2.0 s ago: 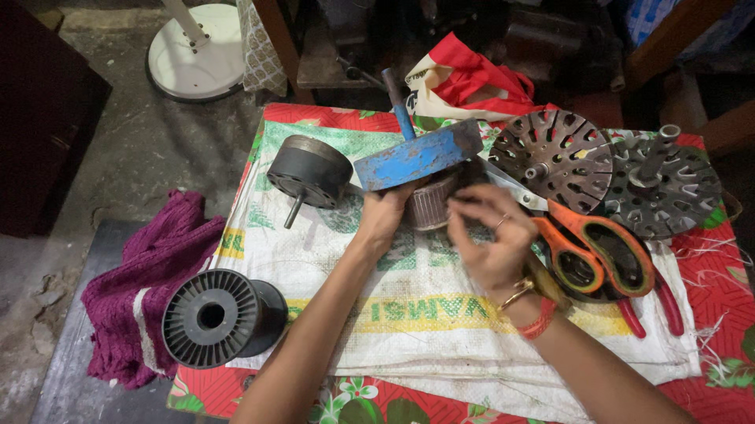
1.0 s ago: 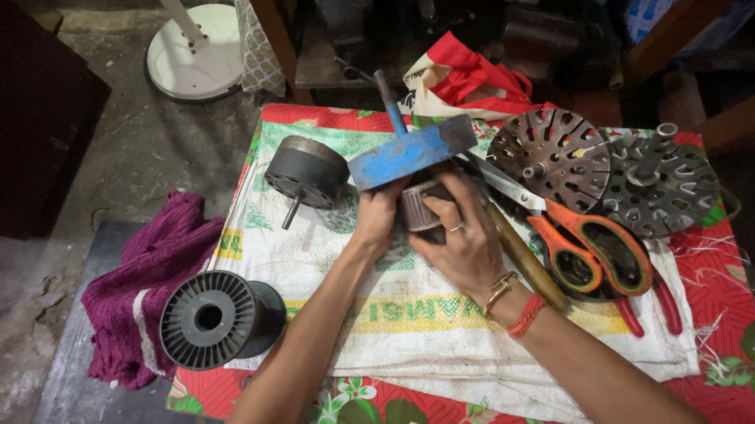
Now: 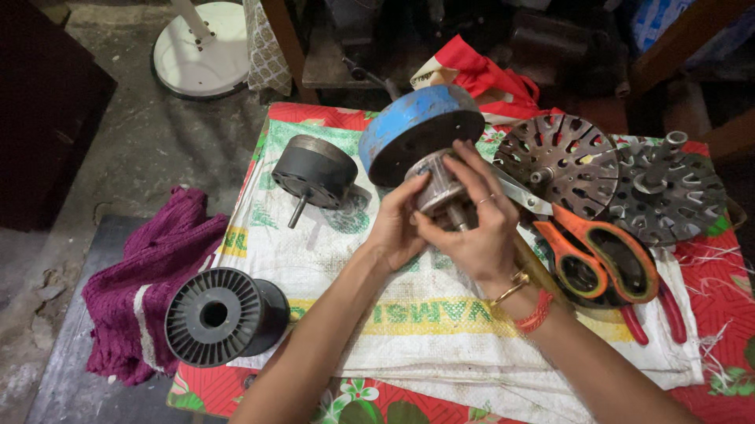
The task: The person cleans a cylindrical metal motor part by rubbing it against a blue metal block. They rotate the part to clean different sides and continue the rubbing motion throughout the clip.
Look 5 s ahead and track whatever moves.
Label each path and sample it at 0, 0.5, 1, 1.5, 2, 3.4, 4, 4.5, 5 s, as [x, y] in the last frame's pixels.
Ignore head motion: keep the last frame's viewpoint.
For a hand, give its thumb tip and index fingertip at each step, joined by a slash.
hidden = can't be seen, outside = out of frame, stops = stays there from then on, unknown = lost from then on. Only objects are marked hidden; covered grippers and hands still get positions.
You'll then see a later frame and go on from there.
left hand: [420, 175]/[446, 170] [386, 164]/[441, 165] [384, 165]/[443, 166] [389, 164]/[442, 166] [392, 164]/[442, 167] [387, 164]/[433, 166] stops
right hand: [423, 211]/[449, 158] [412, 221]/[427, 174] [414, 217]/[424, 179] [416, 223]/[437, 167] [414, 219]/[431, 175] [420, 228]/[414, 188] [419, 234]/[419, 186] [428, 224]/[420, 188] [429, 225]/[430, 178]

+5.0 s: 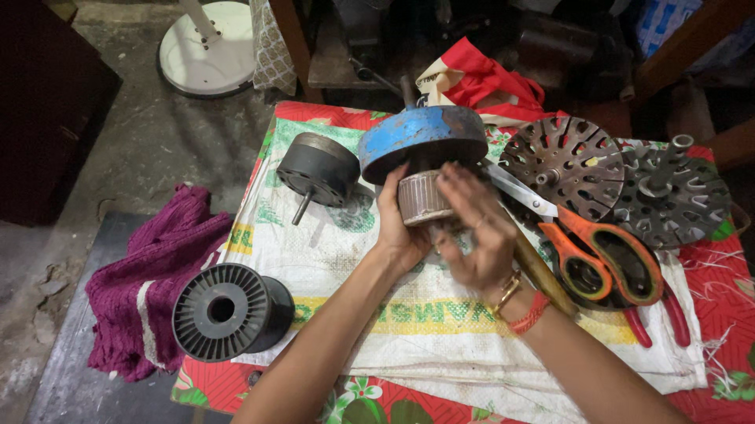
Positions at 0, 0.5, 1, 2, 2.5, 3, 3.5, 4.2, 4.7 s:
right hand: [440, 225]/[441, 178] [444, 215]/[441, 179] [429, 225]/[436, 184] [426, 218]/[439, 178] [425, 218]/[430, 190] [428, 221]/[441, 181] [425, 220]/[445, 178] [424, 225]/[436, 193] [443, 224]/[435, 189]

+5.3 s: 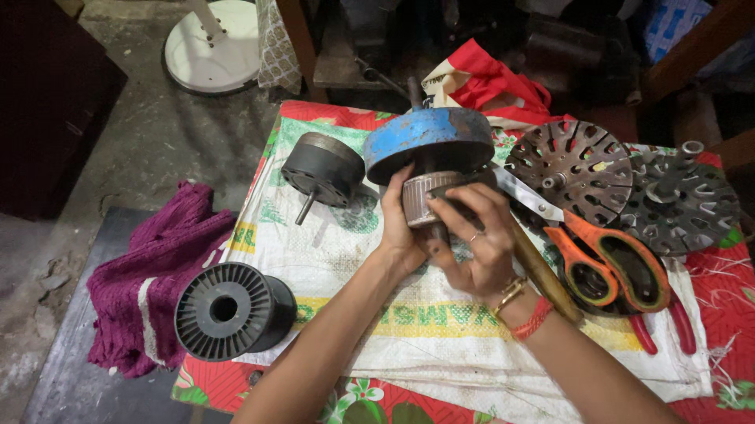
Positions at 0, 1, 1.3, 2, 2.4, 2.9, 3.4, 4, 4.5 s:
small dark piece of sandpaper: [460, 192] [456, 192] [457, 192] [454, 197] [473, 190] [458, 195] [450, 200] [450, 194] [478, 188]
right hand: [434, 230]/[435, 193] [428, 242]/[434, 193] [427, 245]/[435, 195] [430, 239]/[431, 198] [443, 222]/[449, 177] [426, 245]/[436, 192] [428, 242]/[423, 206] [429, 238]/[433, 190] [443, 224]/[449, 176]

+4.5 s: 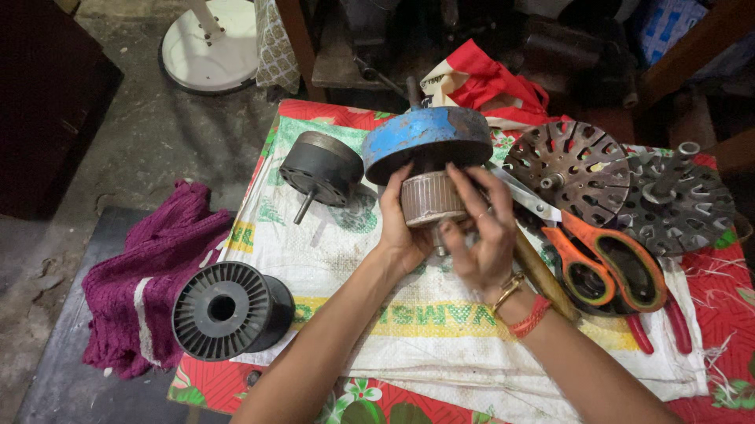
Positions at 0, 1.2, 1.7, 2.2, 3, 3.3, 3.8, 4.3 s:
small dark piece of sandpaper: [477, 188] [469, 191] [460, 194] [469, 190] [464, 187] [453, 196] [451, 189] [480, 189]
right hand: [442, 225]/[448, 177] [439, 232]/[444, 184] [432, 243]/[438, 191] [442, 227]/[443, 184] [429, 249]/[431, 201] [422, 249]/[428, 200] [417, 246]/[434, 187] [423, 220]/[456, 168]

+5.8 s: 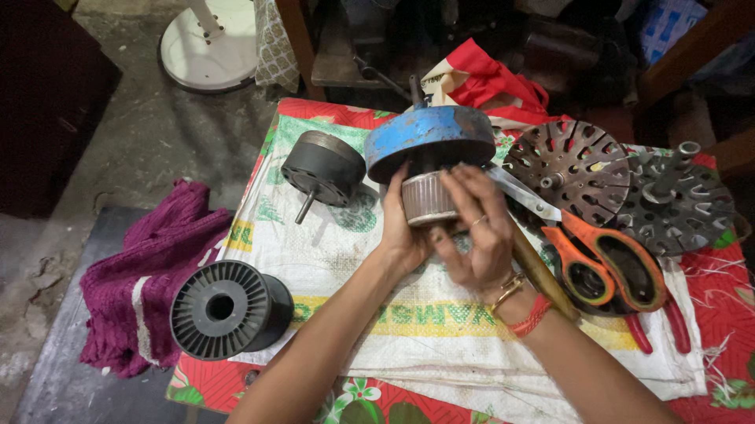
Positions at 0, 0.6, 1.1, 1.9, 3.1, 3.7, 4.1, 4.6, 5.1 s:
right hand: [436, 224]/[443, 179] [445, 221]/[447, 175] [443, 231]/[432, 196] [443, 228]/[438, 192] [435, 237]/[438, 188] [432, 221]/[435, 185] [428, 219]/[434, 191] [428, 223]/[439, 187] [427, 219]/[430, 196]

